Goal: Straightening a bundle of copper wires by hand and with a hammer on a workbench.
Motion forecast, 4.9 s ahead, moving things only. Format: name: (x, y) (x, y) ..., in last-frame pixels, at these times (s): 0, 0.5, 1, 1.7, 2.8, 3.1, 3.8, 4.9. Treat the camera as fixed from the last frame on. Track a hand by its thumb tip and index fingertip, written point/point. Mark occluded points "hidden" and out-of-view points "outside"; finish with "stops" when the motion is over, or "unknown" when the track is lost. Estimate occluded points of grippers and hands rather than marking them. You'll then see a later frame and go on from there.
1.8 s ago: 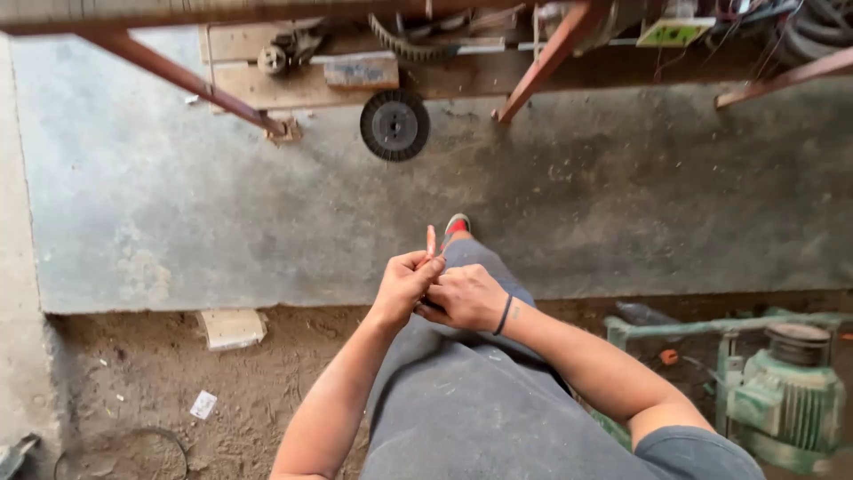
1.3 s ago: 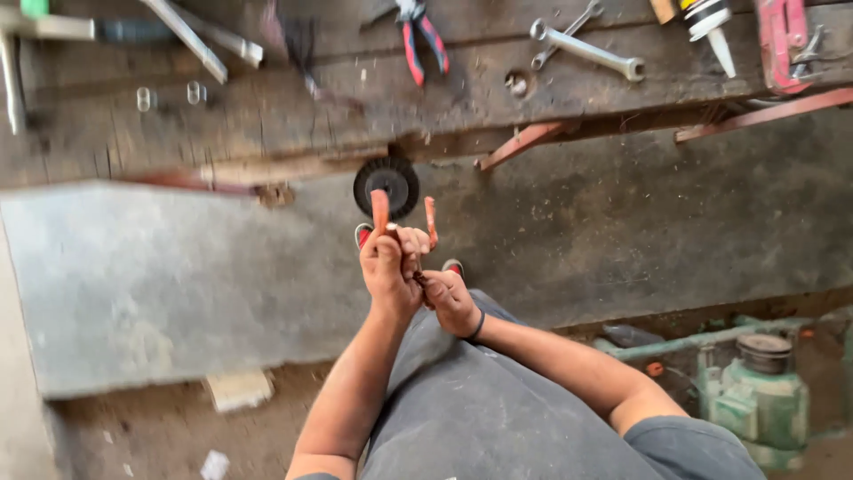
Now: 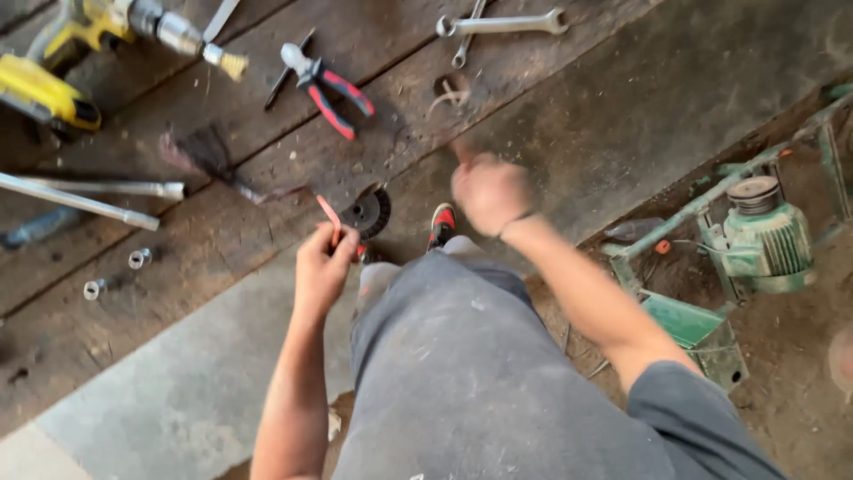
copper wire bundle with frayed end: (464, 156) (822, 150) (413, 233) (427, 255) (491, 191) hidden hidden (411, 245)
U-shaped copper wire bundle: (332, 220) (343, 224) (390, 209) (364, 225) (272, 225) (251, 227) (214, 238) (209, 249)
left hand: (357, 234)/(351, 248) (370, 245)/(371, 240) (419, 233)/(422, 229) (422, 251)/(413, 260) (287, 241)/(281, 224) (272, 242)/(260, 224) (251, 250)/(214, 228) (424, 265)/(429, 271)
right hand: (521, 211)/(521, 217) (742, 149)/(684, 146) (419, 277)/(429, 265) (453, 256)/(470, 251) (497, 214)/(500, 240) (841, 115)/(815, 107) unknown

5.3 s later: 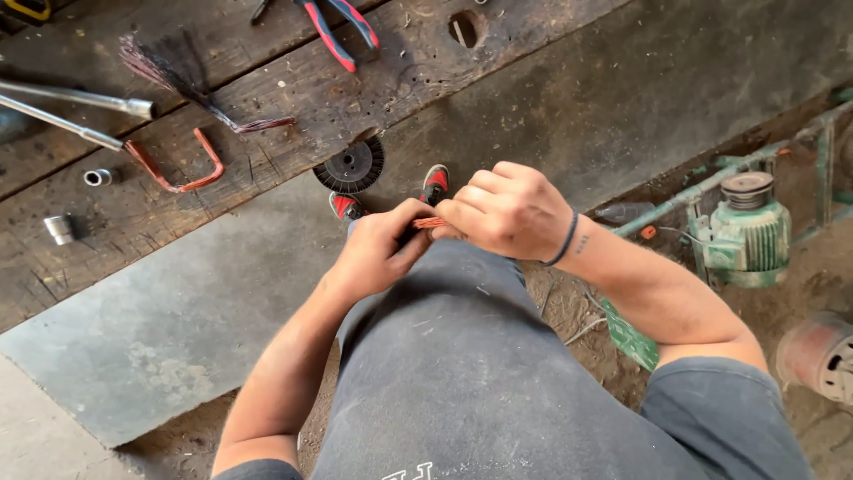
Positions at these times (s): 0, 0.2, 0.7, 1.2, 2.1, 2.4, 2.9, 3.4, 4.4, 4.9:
copper wire bundle with frayed end: (426, 223) (430, 226) (433, 256) (439, 255) (431, 255) (432, 236) (390, 234) (349, 231) (208, 147) (309, 158)
left hand: (434, 232)/(433, 222) (422, 223)/(419, 223) (430, 256)/(417, 262) (443, 260)/(417, 250) (439, 265)/(409, 248) (425, 250)/(406, 240) (393, 245)/(364, 231) (348, 237)/(322, 225) (236, 161)/(257, 157) (346, 176)/(337, 161)
right hand: (431, 226)/(439, 203) (433, 223)/(448, 212) (431, 248)/(433, 229) (448, 244)/(473, 267) (444, 249)/(466, 278) (445, 254)/(455, 218) (419, 223)/(433, 250) (373, 215)/(397, 241) unknown

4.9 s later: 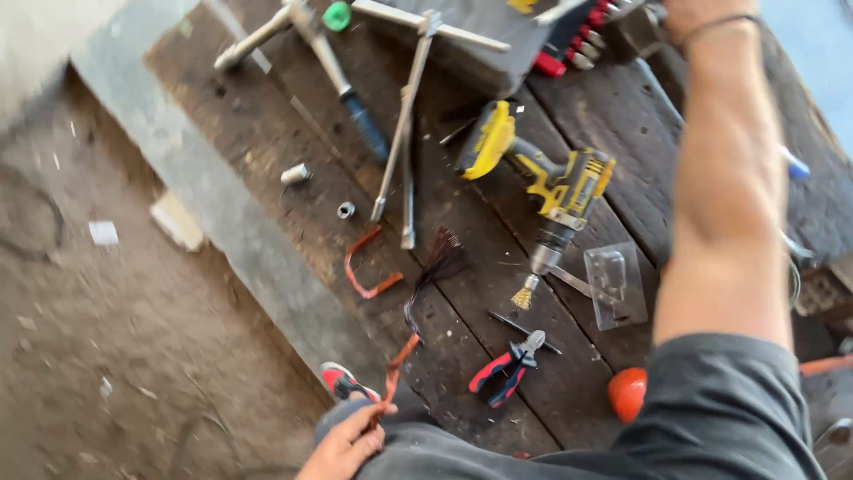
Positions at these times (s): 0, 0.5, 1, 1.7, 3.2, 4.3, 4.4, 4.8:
copper wire bundle with frayed end: (392, 383) (410, 430) (444, 474) outside (455, 475) (457, 471) (460, 474) (453, 479)
hammer with yellow handle: hidden (728, 326) outside outside outside outside outside outside
left hand: (380, 435)/(394, 411) (372, 458)/(384, 462) outside outside outside/(420, 475) (432, 478)/(431, 468) outside/(434, 475) outside

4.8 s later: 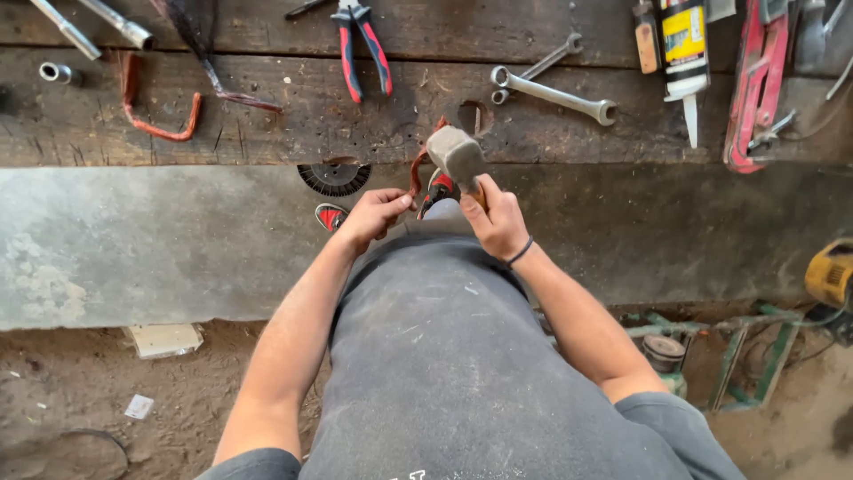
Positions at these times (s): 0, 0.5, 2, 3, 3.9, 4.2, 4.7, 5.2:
copper wire bundle with frayed end: (416, 169) (409, 169) (411, 169) (418, 154) (411, 171) (412, 171) (410, 166) (388, 173)
hammer with yellow handle: (471, 184) (452, 174) (470, 164) (479, 180) (453, 181) (456, 177) (478, 159) (462, 95)
left hand: (411, 199)/(414, 205) (397, 189)/(398, 192) (403, 169)/(418, 191) (398, 170)/(397, 183) (403, 182)/(397, 186) (403, 184)/(397, 188) (401, 182)/(393, 187) (373, 194)/(372, 198)
right hand: (466, 194)/(469, 203) (444, 188)/(459, 189) (460, 175)/(471, 183) (471, 193)/(476, 207) (447, 192)/(463, 201) (452, 189)/(466, 198) (472, 170)/(483, 183) (458, 103)/(465, 89)

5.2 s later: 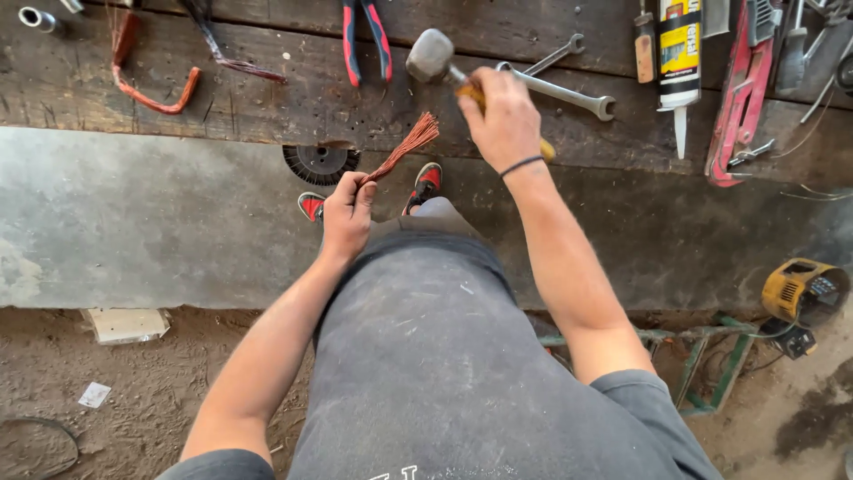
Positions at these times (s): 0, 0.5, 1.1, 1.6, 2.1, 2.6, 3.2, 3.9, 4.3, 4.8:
copper wire bundle with frayed end: (388, 164) (416, 174) (424, 183) (425, 193) (397, 192) (390, 149) (395, 173) (392, 186) (395, 190) (410, 174)
left hand: (372, 184)/(370, 189) (385, 179)/(396, 188) (389, 187)/(402, 208) (388, 201)/(402, 220) (368, 191)/(387, 212) (359, 174)/(380, 185) (398, 210)/(406, 199) (408, 229)/(394, 223) (405, 234)/(385, 237) (402, 237)/(386, 246)
right hand: (465, 99)/(473, 85) (415, 156)/(417, 163) (442, 183)/(442, 163) (431, 162)/(424, 170) (438, 179)/(444, 171) (386, 213)/(391, 188) (400, 198)/(403, 196) (404, 208)/(410, 219) (400, 204)/(416, 212) (405, 186)/(419, 193)

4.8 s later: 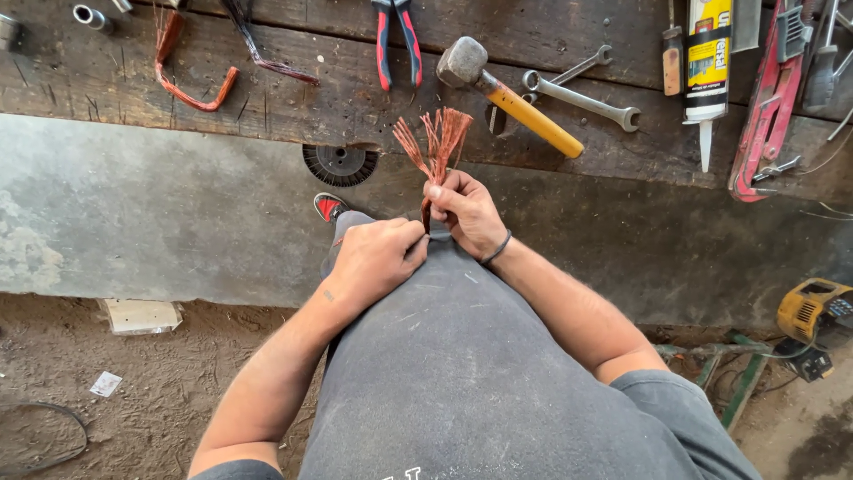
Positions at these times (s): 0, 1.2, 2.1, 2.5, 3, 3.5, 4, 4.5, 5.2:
copper wire bundle with frayed end: (435, 176) (385, 168) (381, 172) (379, 174) (362, 160) (329, 164) (258, 173) (164, 195) (218, 328)
left hand: (425, 238)/(408, 247) (383, 171)/(391, 178) (391, 181)/(393, 187) (379, 182)/(389, 190) (377, 154)/(371, 155) (346, 171)/(338, 172) (263, 198)/(264, 191) (186, 222)/(181, 214) (235, 320)/(232, 318)
right hand: (429, 188)/(442, 195) (381, 209)/(401, 203) (405, 191)/(410, 190) (406, 194)/(405, 199) (406, 181)/(407, 187) (355, 196)/(359, 197) (283, 211)/(292, 191) (152, 182)/(168, 183) (201, 315)/(195, 309)

